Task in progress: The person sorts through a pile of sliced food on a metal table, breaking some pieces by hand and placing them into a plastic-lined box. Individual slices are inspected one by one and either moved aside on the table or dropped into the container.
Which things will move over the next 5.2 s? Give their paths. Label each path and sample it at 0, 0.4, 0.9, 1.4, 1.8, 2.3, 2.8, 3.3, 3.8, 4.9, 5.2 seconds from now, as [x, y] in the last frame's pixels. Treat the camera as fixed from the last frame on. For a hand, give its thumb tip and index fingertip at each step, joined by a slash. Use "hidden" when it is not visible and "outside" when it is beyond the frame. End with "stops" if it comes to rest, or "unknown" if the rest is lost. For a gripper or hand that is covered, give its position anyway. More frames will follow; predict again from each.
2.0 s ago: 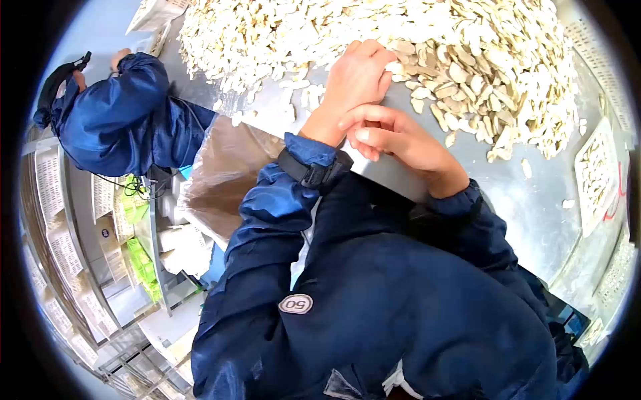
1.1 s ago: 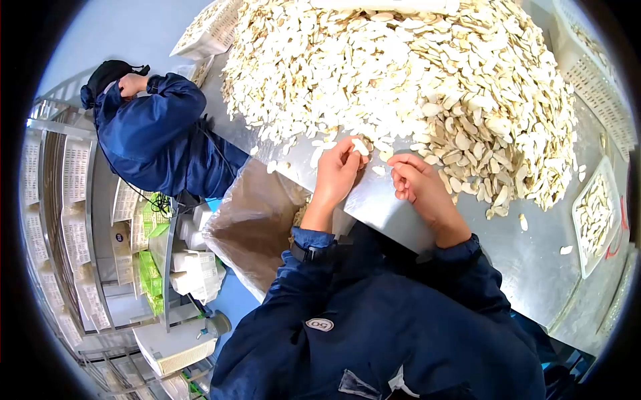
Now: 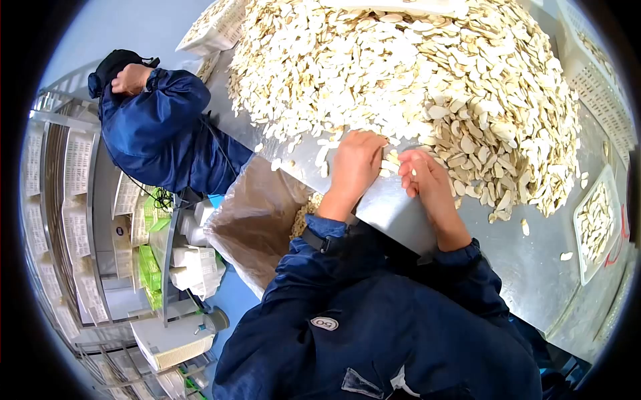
handful of pale dried slices: hidden [417, 172] [409, 182] [402, 178] [409, 181] [409, 185] [403, 179] [411, 180] [411, 180] [411, 189] [408, 186]
left hand: [377, 149]/[383, 141] [370, 151]/[370, 142] [360, 146]/[356, 143] [358, 149]/[359, 143] [333, 162]/[335, 158] [383, 195]/[388, 186] [370, 158]/[370, 146] [333, 133]/[329, 127] [335, 134]/[339, 125] [335, 146]/[329, 141] [350, 126]/[346, 118]
right hand: [413, 156]/[400, 159] [417, 155]/[405, 152] [403, 166]/[393, 165] [401, 160]/[387, 158] [402, 165]/[393, 164] [402, 166]/[392, 166] [408, 157]/[391, 157] [402, 165]/[393, 164] stops

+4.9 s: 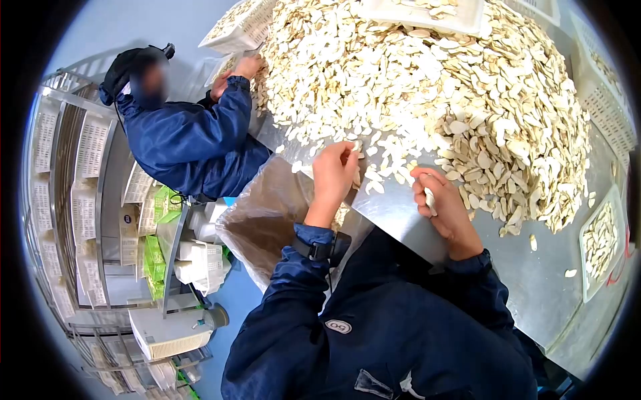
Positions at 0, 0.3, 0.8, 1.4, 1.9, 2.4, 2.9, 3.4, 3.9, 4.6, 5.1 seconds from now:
handful of pale dried slices: [430, 199] [426, 196] [429, 190] [427, 193] [429, 191] [428, 190] [425, 190] [406, 193] [410, 196] [409, 193] [405, 196]
left hand: [358, 153]/[353, 147] [375, 135]/[371, 127] [383, 134]/[384, 125] [391, 159]/[396, 146] [353, 143]/[354, 139] [356, 139]/[360, 135] [357, 144]/[357, 141] [364, 157]/[367, 146] [361, 152]/[362, 147] [353, 166]/[351, 159] [356, 156]/[358, 150]
right hand: [422, 176]/[412, 174] [420, 176]/[409, 172] [422, 177]/[413, 175] [422, 177]/[412, 175] [422, 176]/[412, 175] [422, 177]/[413, 175] [421, 176]/[411, 176] [400, 174]/[389, 174] [399, 175]/[390, 175] [403, 171]/[392, 173] [400, 175]/[388, 178]

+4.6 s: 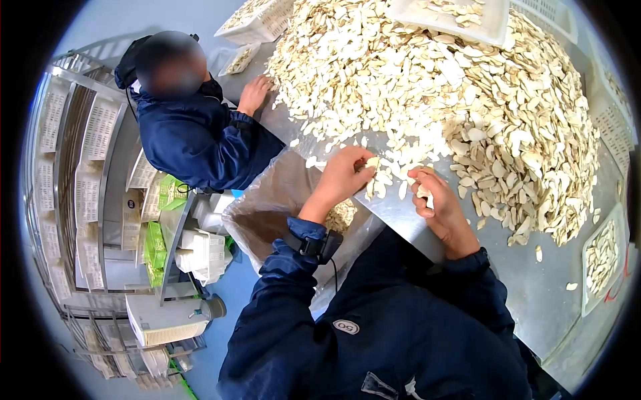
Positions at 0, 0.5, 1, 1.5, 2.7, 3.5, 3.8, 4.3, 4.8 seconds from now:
narrow pale slice: hidden hidden hidden hidden hidden hidden [390, 163] [400, 177] hidden
left hand: [371, 165]/[369, 158] [374, 155]/[376, 150] [361, 167]/[363, 162] [397, 175]/[392, 168] [352, 170]/[344, 160] [371, 170]/[370, 165] [389, 174]/[387, 161] [389, 181]/[390, 178] [353, 170]/[347, 158]
right hand: [421, 174]/[410, 175] [418, 177]/[405, 180] [421, 174]/[410, 179] [435, 168]/[424, 168] [430, 171]/[422, 173] [428, 173]/[420, 172] [428, 174]/[420, 174] [414, 179]/[409, 184] [423, 152]/[420, 154]

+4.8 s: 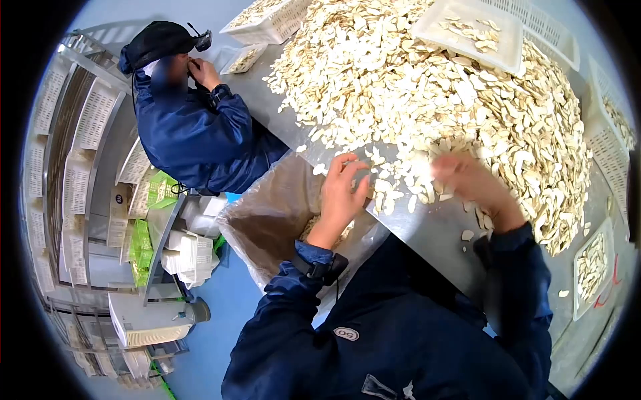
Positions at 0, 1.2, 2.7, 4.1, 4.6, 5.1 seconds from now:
handful of pale dried slices: hidden [442, 205] [441, 197] [390, 263] [409, 258] [410, 260]
left hand: [367, 180]/[363, 168] [408, 142]/[407, 140] [381, 170]/[379, 158] [395, 247]/[401, 251] [414, 260]/[413, 253] [408, 262]/[399, 262]
right hand: [441, 167]/[437, 168] [444, 185]/[433, 177] [441, 172]/[434, 171] [419, 238]/[422, 231] [422, 239]/[424, 232] [443, 226]/[445, 217]

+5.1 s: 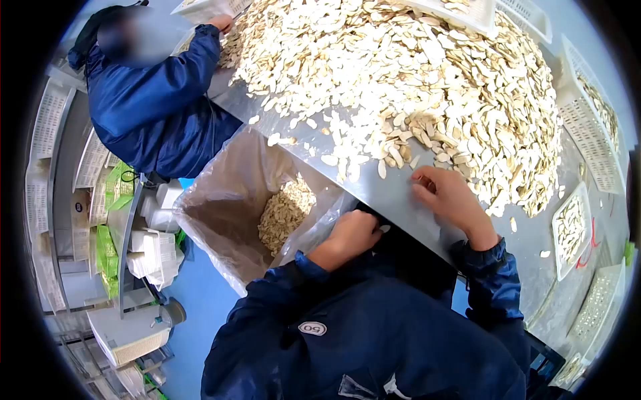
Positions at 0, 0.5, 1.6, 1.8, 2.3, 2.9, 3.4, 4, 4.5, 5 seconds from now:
handful of pale dried slices: [383, 229] [381, 229] [381, 223] [381, 201] [387, 195] [391, 197] [365, 191] [366, 189] [369, 196] [371, 197]
left hand: [381, 231]/[371, 232] [379, 234]/[378, 225] [387, 221]/[397, 221] [377, 171]/[402, 178] [390, 170]/[402, 183] [400, 178]/[410, 172] [361, 162]/[379, 164] [363, 167]/[377, 168] [364, 169]/[377, 176] [369, 171]/[380, 175]
right hand: [418, 188]/[418, 178] [416, 151]/[418, 143] [422, 147]/[422, 146] [404, 157]/[401, 159] [370, 139]/[372, 134] [399, 121]/[393, 110] [379, 146]/[378, 144] [374, 151]/[371, 151] [347, 152]/[350, 145] [356, 137]/[360, 141]

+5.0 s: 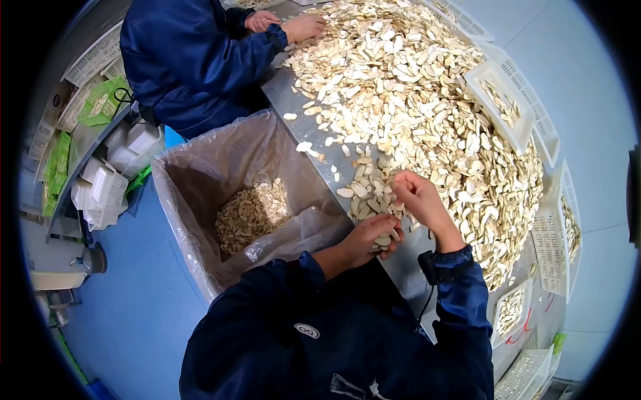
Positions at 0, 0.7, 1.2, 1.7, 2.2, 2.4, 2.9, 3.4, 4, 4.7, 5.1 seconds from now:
handful of pale dried slices: [385, 241] [387, 241] [386, 241] [387, 241] [387, 241] [381, 235] [382, 239] [364, 243] [342, 220] [310, 221] hidden
left hand: [393, 219]/[399, 226] [396, 221]/[402, 227] [395, 221]/[401, 227] [396, 221]/[402, 227] [395, 221]/[403, 227] [383, 209]/[396, 222] [388, 216]/[397, 227] [375, 222]/[383, 224] [350, 196]/[361, 205] [316, 196]/[323, 207] [405, 277]/[404, 271]
right hand: [393, 187]/[393, 190] [391, 181]/[387, 166] [390, 178]/[389, 167] [384, 182]/[381, 180] [387, 183]/[385, 181] [391, 192]/[389, 189] [370, 195]/[368, 183] [416, 201]/[421, 192] [400, 215]/[400, 200] [358, 274]/[353, 261] [397, 255]/[379, 239]

